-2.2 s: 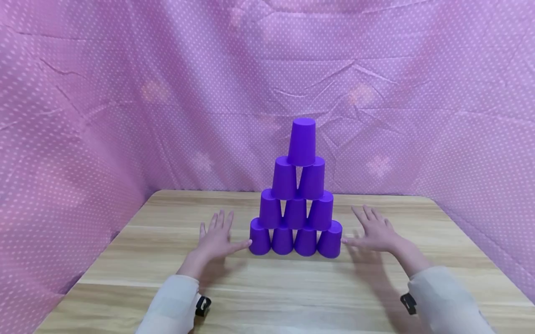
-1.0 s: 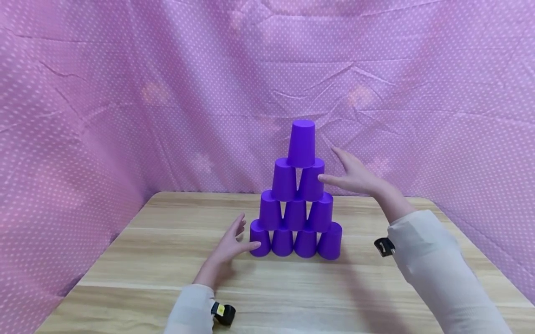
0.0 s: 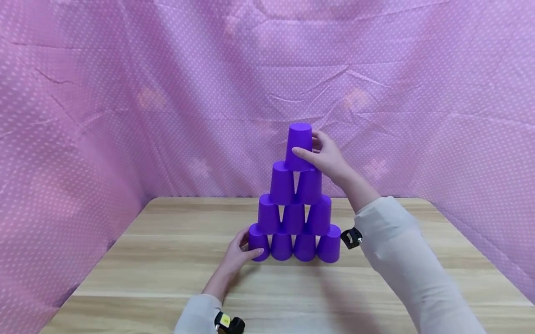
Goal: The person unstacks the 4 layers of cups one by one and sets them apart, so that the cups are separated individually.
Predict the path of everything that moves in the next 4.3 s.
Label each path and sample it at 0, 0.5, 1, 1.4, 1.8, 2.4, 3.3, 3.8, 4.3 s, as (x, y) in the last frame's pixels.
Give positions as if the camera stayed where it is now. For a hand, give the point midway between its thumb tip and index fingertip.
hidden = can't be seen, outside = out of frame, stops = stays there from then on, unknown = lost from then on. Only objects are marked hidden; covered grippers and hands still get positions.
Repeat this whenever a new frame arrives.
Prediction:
purple plastic cup: (299, 147) (300, 146) (313, 140) (351, 148) (381, 167) (378, 203) (383, 225) (385, 221) (388, 221)
right hand: (296, 141) (296, 142) (311, 135) (347, 142) (377, 162) (374, 198) (382, 219) (382, 216) (387, 218)

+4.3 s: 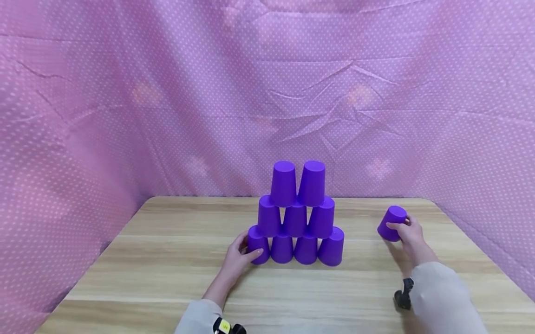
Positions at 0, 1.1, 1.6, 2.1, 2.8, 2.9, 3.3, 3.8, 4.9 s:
purple plastic cup: (312, 183) (312, 183) (312, 183) (312, 183) (312, 183) (312, 183) (312, 183) (313, 183) (330, 180)
right hand: (390, 220) (400, 217) (408, 208) (412, 195) (374, 178) (366, 177) (335, 177) (315, 180) (326, 176)

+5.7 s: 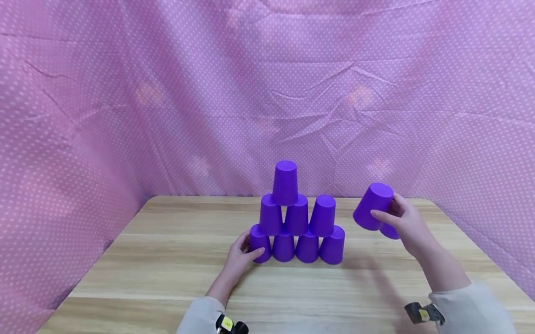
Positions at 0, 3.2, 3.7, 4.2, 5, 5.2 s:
purple plastic cup: (374, 206) hidden hidden (438, 232) stops

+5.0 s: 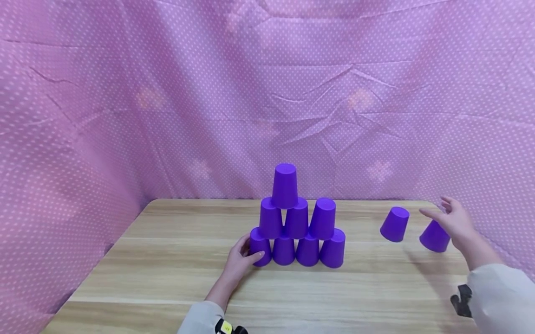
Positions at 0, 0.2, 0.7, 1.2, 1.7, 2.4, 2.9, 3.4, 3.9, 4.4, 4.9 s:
purple plastic cup: (285, 186) (285, 186) (285, 186) (285, 186) (285, 186) (285, 185) (285, 185) (305, 179) (339, 174) (353, 191) (362, 205)
right hand: (427, 200) (413, 196) (374, 188) (335, 174) (303, 175) (282, 183) (280, 183) (302, 176) (334, 171) (349, 188) (359, 201)

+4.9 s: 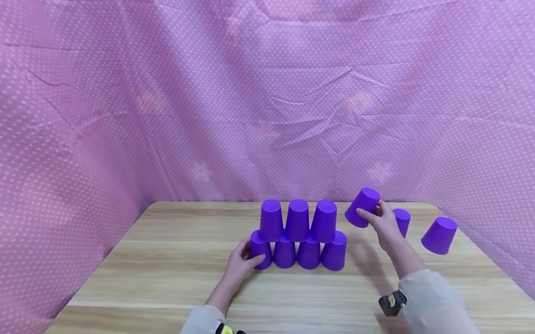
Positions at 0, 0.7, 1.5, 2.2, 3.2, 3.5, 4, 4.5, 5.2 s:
purple plastic cup: (363, 207) (361, 217) (357, 218) stops
right hand: (360, 203) (358, 214) (357, 217) (353, 218) (361, 198) (357, 189) (337, 196) (321, 213) (320, 216)

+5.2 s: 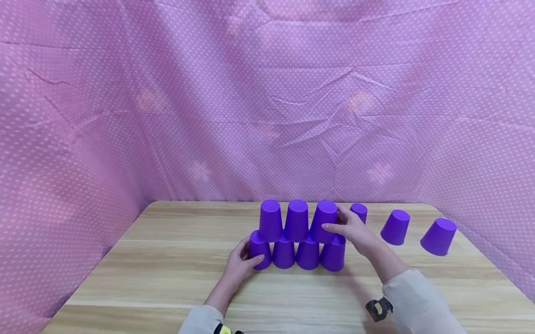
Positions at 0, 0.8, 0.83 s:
purple plastic cup: (324, 222) (342, 216) (343, 216)
right hand: (319, 217) (338, 212) (340, 212)

